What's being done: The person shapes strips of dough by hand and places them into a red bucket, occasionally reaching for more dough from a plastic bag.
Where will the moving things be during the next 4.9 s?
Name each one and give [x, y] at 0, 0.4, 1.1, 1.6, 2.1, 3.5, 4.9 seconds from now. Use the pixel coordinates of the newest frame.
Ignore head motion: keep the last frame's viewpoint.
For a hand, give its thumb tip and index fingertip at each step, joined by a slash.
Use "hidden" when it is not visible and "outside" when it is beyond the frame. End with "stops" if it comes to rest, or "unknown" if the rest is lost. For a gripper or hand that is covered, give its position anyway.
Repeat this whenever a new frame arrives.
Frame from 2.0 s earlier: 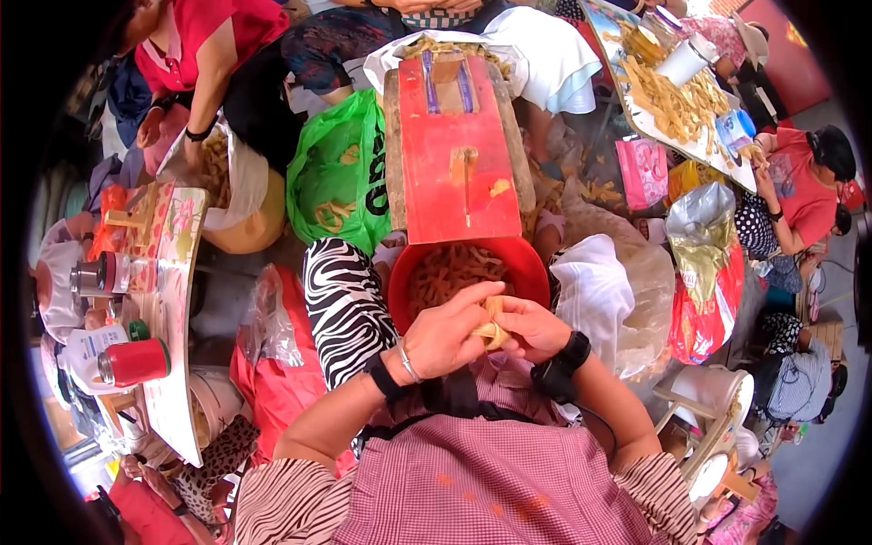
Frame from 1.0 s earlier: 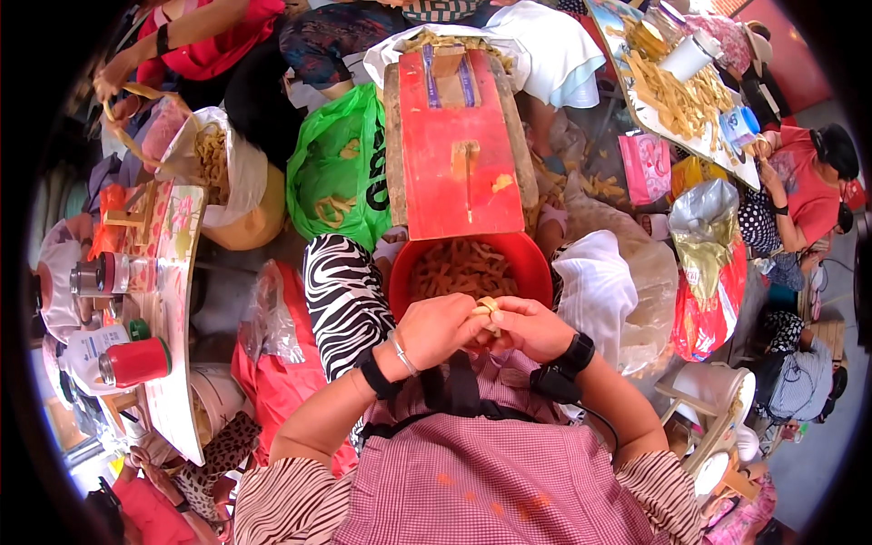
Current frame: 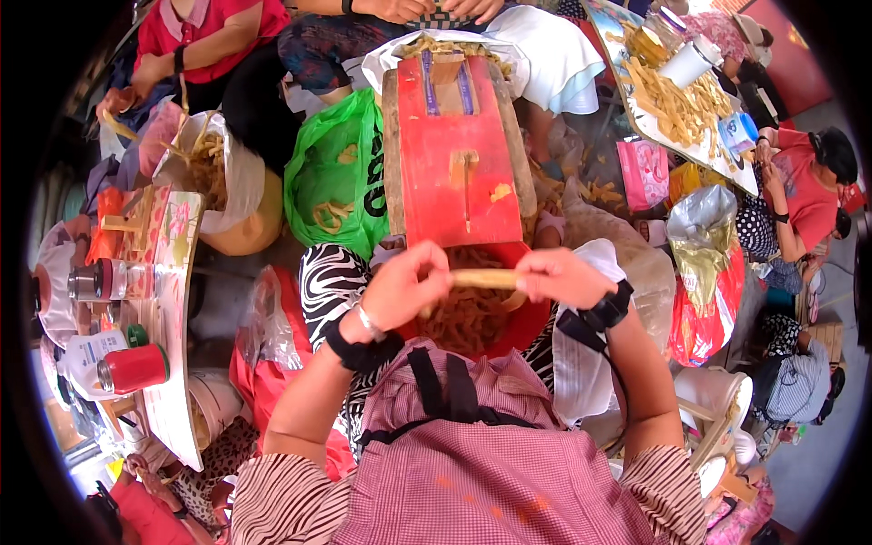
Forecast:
pale yellow dough strip: [484, 279] [513, 193] [492, 315] [497, 314] [488, 318] [474, 340] [483, 279]
left hand: [449, 281]/[443, 279] [442, 218]/[440, 210] [484, 327]/[483, 338] [475, 323]/[491, 303] [484, 327]/[483, 314] [486, 318]/[487, 324] [437, 280]/[444, 273]
right hand: [521, 283]/[520, 288] [525, 192]/[532, 197] [498, 332]/[485, 308] [500, 322]/[489, 300] [492, 320]/[486, 309] [496, 314]/[491, 307] [518, 307]/[509, 310]

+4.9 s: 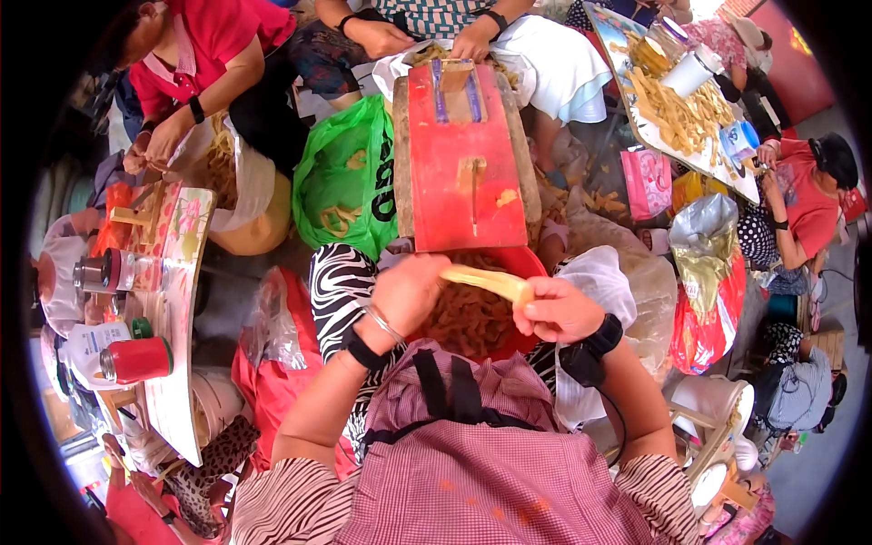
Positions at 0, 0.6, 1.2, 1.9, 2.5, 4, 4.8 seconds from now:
pale yellow dough strip: [488, 281] [504, 306] [492, 312] [489, 314] [491, 323] [484, 240] [484, 287]
left hand: [442, 282]/[450, 275] [491, 328]/[495, 309] [483, 318]/[479, 302] [473, 317]/[462, 321] [459, 318]/[462, 332] [455, 245]/[455, 237] [455, 279]/[467, 265]
right hand: [522, 309]/[513, 311] [508, 303]/[497, 302] [499, 323]/[495, 306] [511, 316]/[497, 312] [526, 318]/[518, 315] [509, 244]/[507, 241] [503, 297]/[494, 304]

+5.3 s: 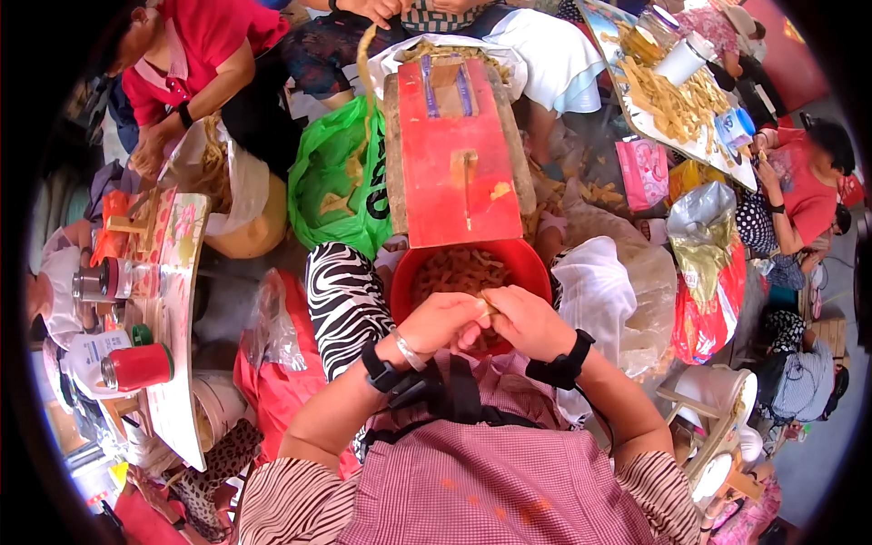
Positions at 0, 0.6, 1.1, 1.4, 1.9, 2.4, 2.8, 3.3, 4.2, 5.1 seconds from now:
pale yellow dough strip: [486, 309] [497, 298] [496, 308] [490, 319] [497, 330] [482, 320] [490, 325] [483, 271] [474, 204] [469, 320]
left hand: [481, 302]/[484, 320] [482, 317]/[481, 301] [480, 323]/[486, 307] [481, 327]/[480, 317] [485, 332]/[489, 320] [482, 332]/[472, 322] [468, 336]/[461, 342] [469, 276]/[463, 272] [465, 201]/[459, 197] [461, 313]/[474, 311]
right hand: [497, 306]/[486, 293] [507, 298]/[494, 293] [497, 310]/[495, 301] [491, 323]/[490, 304] [505, 334]/[490, 318] [500, 321]/[481, 313] [519, 304]/[505, 305] [502, 269]/[497, 269] [479, 204]/[477, 205] [484, 315]/[483, 328]

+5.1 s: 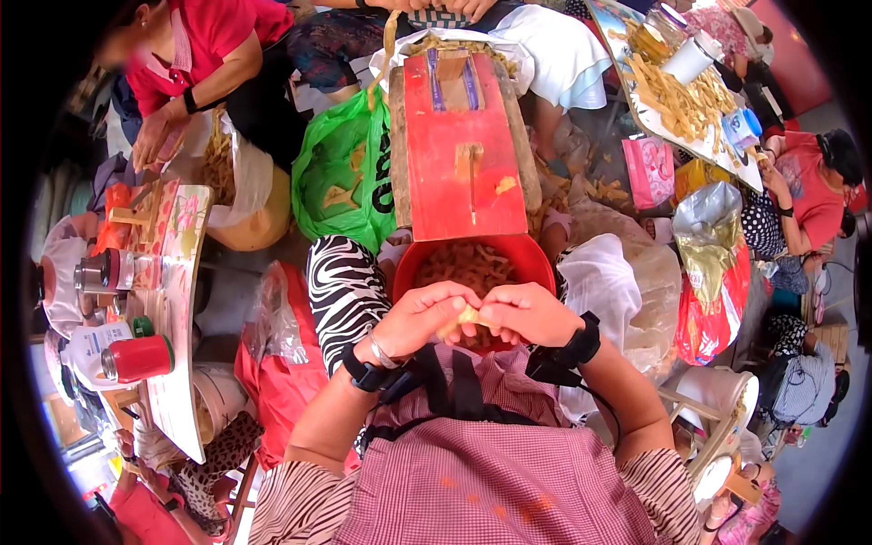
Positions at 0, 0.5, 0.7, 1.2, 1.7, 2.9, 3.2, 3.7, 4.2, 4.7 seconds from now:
pale yellow dough strip: [471, 316] [474, 375] [477, 374] [465, 356] [481, 329] hidden hidden hidden hidden hidden
left hand: [464, 308]/[477, 307] [469, 352]/[471, 360] [465, 374]/[466, 365] [455, 328]/[459, 340] [456, 324]/[454, 343] [357, 276]/[363, 270] [346, 275]/[353, 269] [295, 320]/[299, 319] [367, 319]/[367, 300] [391, 343]/[390, 327]
right hand: [487, 311]/[486, 324] [474, 362]/[478, 378] [481, 376]/[478, 373] [486, 340]/[492, 361] [504, 310]/[515, 335] [440, 334]/[432, 323] [495, 291]/[494, 273] [496, 309]/[492, 303] [511, 302]/[501, 291] [508, 306]/[497, 296]

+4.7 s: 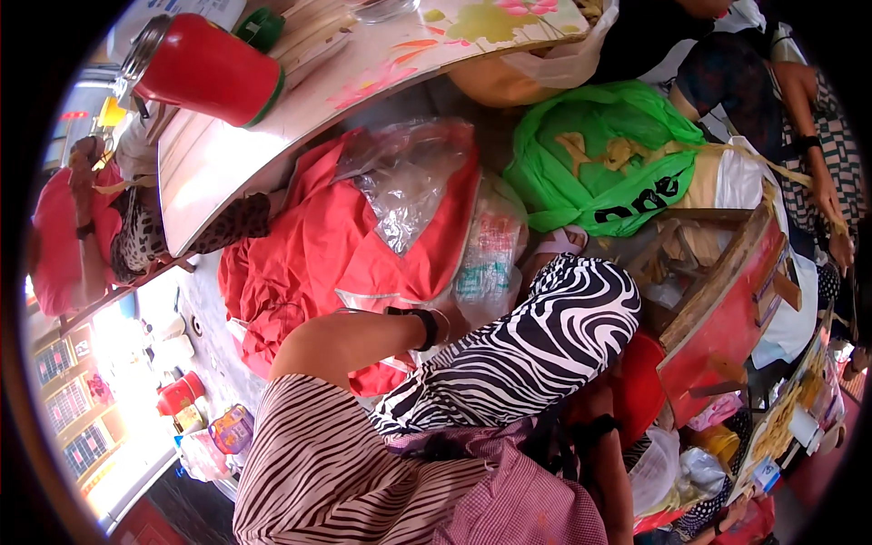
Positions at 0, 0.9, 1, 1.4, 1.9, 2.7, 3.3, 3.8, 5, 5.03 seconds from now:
translucent white plastic bag: [488, 262] [447, 262] [444, 259] [442, 274] [449, 264] [444, 269] [393, 306] stops
bundle of long dough strips: hidden hidden hidden [421, 318] [421, 318] [442, 309] outside outside [587, 534] [590, 537]
left hand: [479, 313]/[493, 302] [397, 188]/[394, 189] [394, 178]/[395, 176] [414, 212]/[430, 191] [445, 301]/[444, 297] [451, 294]/[449, 284] [389, 301]/[409, 276] outside/[717, 528] [569, 462]/[612, 453] [577, 461]/[613, 452]
right hand: [577, 390]/[578, 373] [581, 392]/[581, 383] [577, 391]/[574, 384] [581, 390]/[581, 383] [587, 387]/[585, 381] [582, 394]/[581, 388] [616, 430]/[622, 405] [520, 541]/[617, 489] [637, 452]/[672, 422] [638, 455]/[677, 424]

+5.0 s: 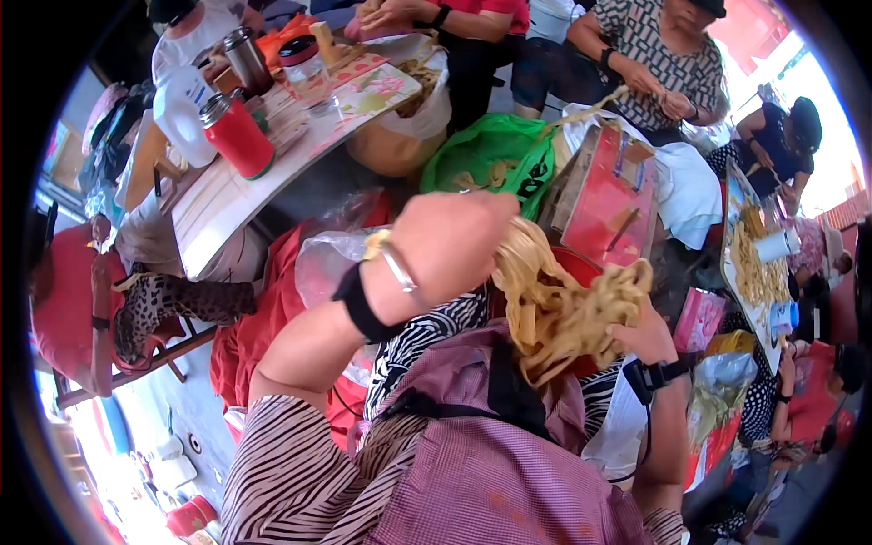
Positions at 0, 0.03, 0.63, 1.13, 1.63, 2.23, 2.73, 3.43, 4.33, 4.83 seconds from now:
bundle of long dough strips: [552, 300] [557, 301] [539, 294] [539, 268] [595, 314] [574, 315] [569, 305] stops
pale yellow dough strip: hidden hidden hidden hidden hidden hidden hidden [512, 303] [591, 293] [614, 282]
left hand: [484, 240]/[501, 215] [497, 250]/[511, 226] [525, 293]/[550, 256] [388, 218]/[389, 198] [562, 276]/[576, 260] [498, 308]/[502, 296] [541, 323]/[548, 313] [394, 248]/[387, 230] [566, 268]/[595, 250] [590, 300]/[582, 309]
right hand: [614, 330]/[627, 293] [613, 327]/[628, 288] [537, 310]/[535, 275] [658, 323]/[660, 294] [716, 350]/[716, 330] [594, 351]/[596, 338] [559, 345]/[570, 313] [545, 339]/[537, 330] [608, 309]/[593, 305] [626, 294]/[615, 282]

